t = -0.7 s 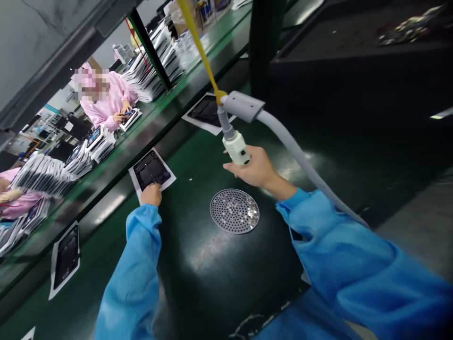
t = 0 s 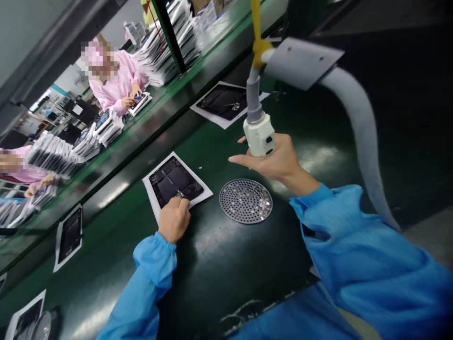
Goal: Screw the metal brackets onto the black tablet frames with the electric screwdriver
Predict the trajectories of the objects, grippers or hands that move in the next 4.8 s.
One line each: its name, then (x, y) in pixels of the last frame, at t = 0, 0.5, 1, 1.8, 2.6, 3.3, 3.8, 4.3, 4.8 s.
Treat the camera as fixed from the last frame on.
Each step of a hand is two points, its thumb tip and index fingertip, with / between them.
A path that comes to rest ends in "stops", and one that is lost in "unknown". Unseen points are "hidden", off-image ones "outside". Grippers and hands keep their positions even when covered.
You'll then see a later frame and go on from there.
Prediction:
white electric screwdriver: (259, 135) (240, 144) (240, 146) (244, 146) (245, 147) (206, 178) (195, 191) (194, 194) (232, 152)
black tablet frame on white sheet: (176, 183) (181, 192) (183, 194) (189, 208) (191, 206) (183, 193) (180, 192) (179, 191) (185, 198)
left hand: (183, 209)/(187, 206) (191, 227)/(194, 224) (191, 233)/(200, 225) (195, 237)/(200, 236) (206, 235)/(203, 233) (202, 225)/(207, 219) (204, 227)/(210, 217) (203, 227)/(209, 217) (202, 233)/(208, 224)
right hand: (230, 157)/(243, 150) (212, 167)/(220, 158) (212, 168)/(221, 159) (216, 169)/(219, 160) (219, 171)/(221, 165) (185, 201)/(191, 191) (183, 208)/(187, 205) (178, 215)/(178, 200) (206, 174)/(214, 164)

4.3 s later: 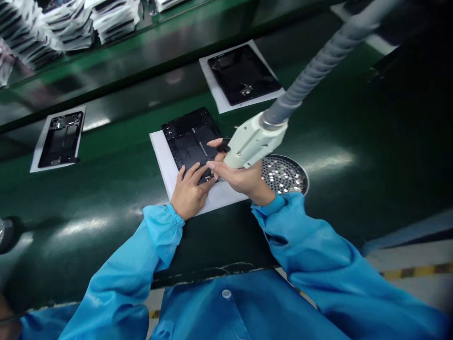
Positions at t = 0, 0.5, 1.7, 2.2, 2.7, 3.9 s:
white electric screwdriver: (253, 143) (362, 97) (386, 98) (250, 146) (253, 150) hidden
black tablet frame on white sheet: (194, 142) (198, 152) (200, 153) (194, 149) (195, 150) (183, 145)
left hand: (207, 188)/(216, 180) (204, 193)/(213, 186) (209, 191)/(209, 183) (213, 192)/(211, 184) (213, 193)/(212, 183) (289, 153)/(282, 108)
right hand: (202, 164)/(209, 147) (268, 125)/(285, 116) (258, 133)/(274, 121) (198, 172)/(206, 156) (203, 171)/(206, 161) unknown

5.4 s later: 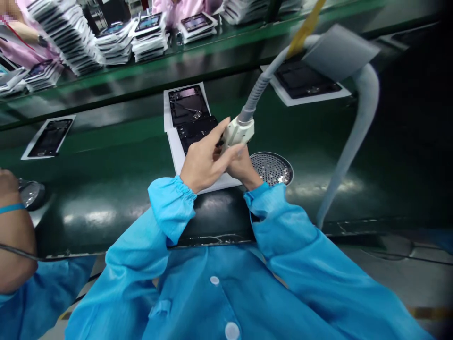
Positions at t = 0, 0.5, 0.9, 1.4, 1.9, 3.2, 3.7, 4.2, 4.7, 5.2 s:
white electric screwdriver: (237, 135) (245, 136) (252, 149) (250, 136) (243, 139) (237, 142) (230, 138) (248, 138) (245, 134) (315, 112)
black tablet frame on white sheet: (197, 134) (204, 146) (205, 145) (205, 144) (205, 144) (194, 117) (189, 95) stops
black tablet frame on white sheet: (188, 105) (188, 105) (188, 105) (188, 105) (188, 105) (188, 105) (188, 105) (156, 101) (160, 102) (230, 127)
left hand: (239, 146)/(234, 126) (207, 178)/(206, 165) (207, 182)/(209, 177) (208, 182)/(212, 180) (208, 181)/(211, 178) (182, 109)/(174, 103) (173, 108)/(171, 107) (135, 134)/(139, 133) (141, 130)/(145, 123) (192, 169)/(204, 161)
right hand: (206, 155)/(214, 148) (207, 155)/(214, 144) (212, 157)/(214, 153) (208, 154)/(213, 144) (202, 158)/(209, 146) (229, 151)/(234, 151) (227, 150)/(233, 151) (237, 146)/(246, 149) (235, 145)/(244, 146) (260, 132)/(271, 129)

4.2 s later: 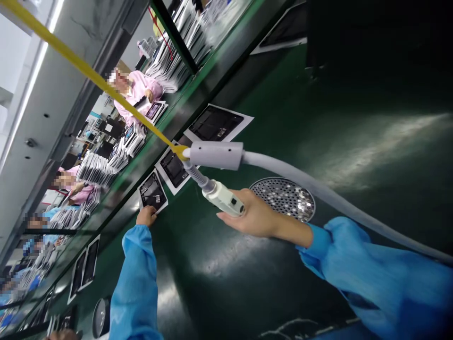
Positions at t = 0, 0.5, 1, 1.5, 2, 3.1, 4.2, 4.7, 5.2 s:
white electric screwdriver: (225, 199) (222, 196) (261, 156) (270, 148) (266, 152) (276, 153) (276, 161) (218, 190) (220, 198)
black tablet frame on white sheet: (152, 192) (152, 195) (198, 210) (207, 210) (205, 209) (207, 210) (206, 212) (199, 205) (198, 205)
left hand: (155, 214)/(158, 211) (156, 212)/(157, 203) (205, 239)/(210, 228) (230, 245)/(231, 241) (223, 229)/(225, 232) (221, 234)/(223, 235) (228, 243)/(233, 238) (223, 233)/(231, 227) (225, 234)/(233, 227)
right hand: (221, 213)/(230, 212) (220, 211)/(228, 208) (231, 191)/(238, 182) (242, 179)/(241, 170) (242, 180)/(243, 172) (244, 185)/(246, 181) (245, 187)/(251, 184) (200, 219)/(202, 212) (203, 224)/(204, 214)

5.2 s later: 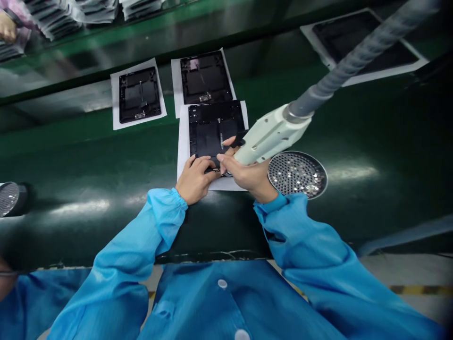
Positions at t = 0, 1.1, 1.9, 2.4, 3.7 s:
white electric screwdriver: (271, 134) (442, 98) (396, 102) (401, 101) (272, 140)
black tablet frame on white sheet: (216, 134) (209, 143) (211, 149) (211, 140) (213, 136)
left hand: (211, 177)/(221, 175) (210, 182)/(213, 181) (214, 190)/(214, 184) (220, 178)/(221, 167) (223, 181)/(224, 170)
right hand: (214, 156)/(223, 146) (317, 119)/(336, 109) (303, 126)/(320, 118) (270, 130)/(284, 122) (219, 157)/(229, 159)

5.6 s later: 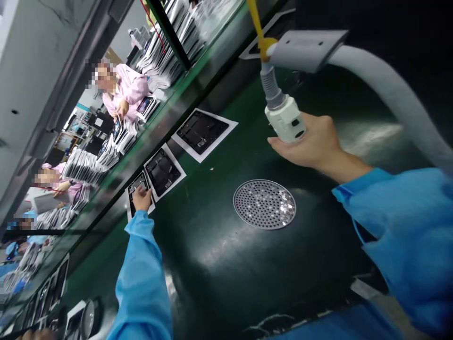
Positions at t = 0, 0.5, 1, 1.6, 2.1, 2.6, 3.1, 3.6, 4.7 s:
white electric screwdriver: (285, 119) (281, 120) (275, 119) (295, 111) (267, 140) (261, 142) (260, 144) (272, 144) (269, 145)
black tablet frame on white sheet: (139, 189) (137, 195) (136, 203) (195, 209) (204, 207) stops
left hand: (149, 191)/(145, 187) (139, 219)/(143, 213) (139, 218)/(138, 214) (209, 239)/(212, 239) (221, 245)/(227, 242) (224, 247)/(228, 243) (225, 247)/(229, 244) (216, 228)/(213, 223) (218, 233)/(218, 236)
right hand: (269, 141)/(275, 132) (268, 141)/(282, 134) (266, 140)/(274, 133) (265, 144)/(268, 127) (233, 173)/(236, 167) (234, 171)/(233, 164) (233, 173)/(233, 167) (235, 177)/(233, 169) (234, 181)/(231, 173)

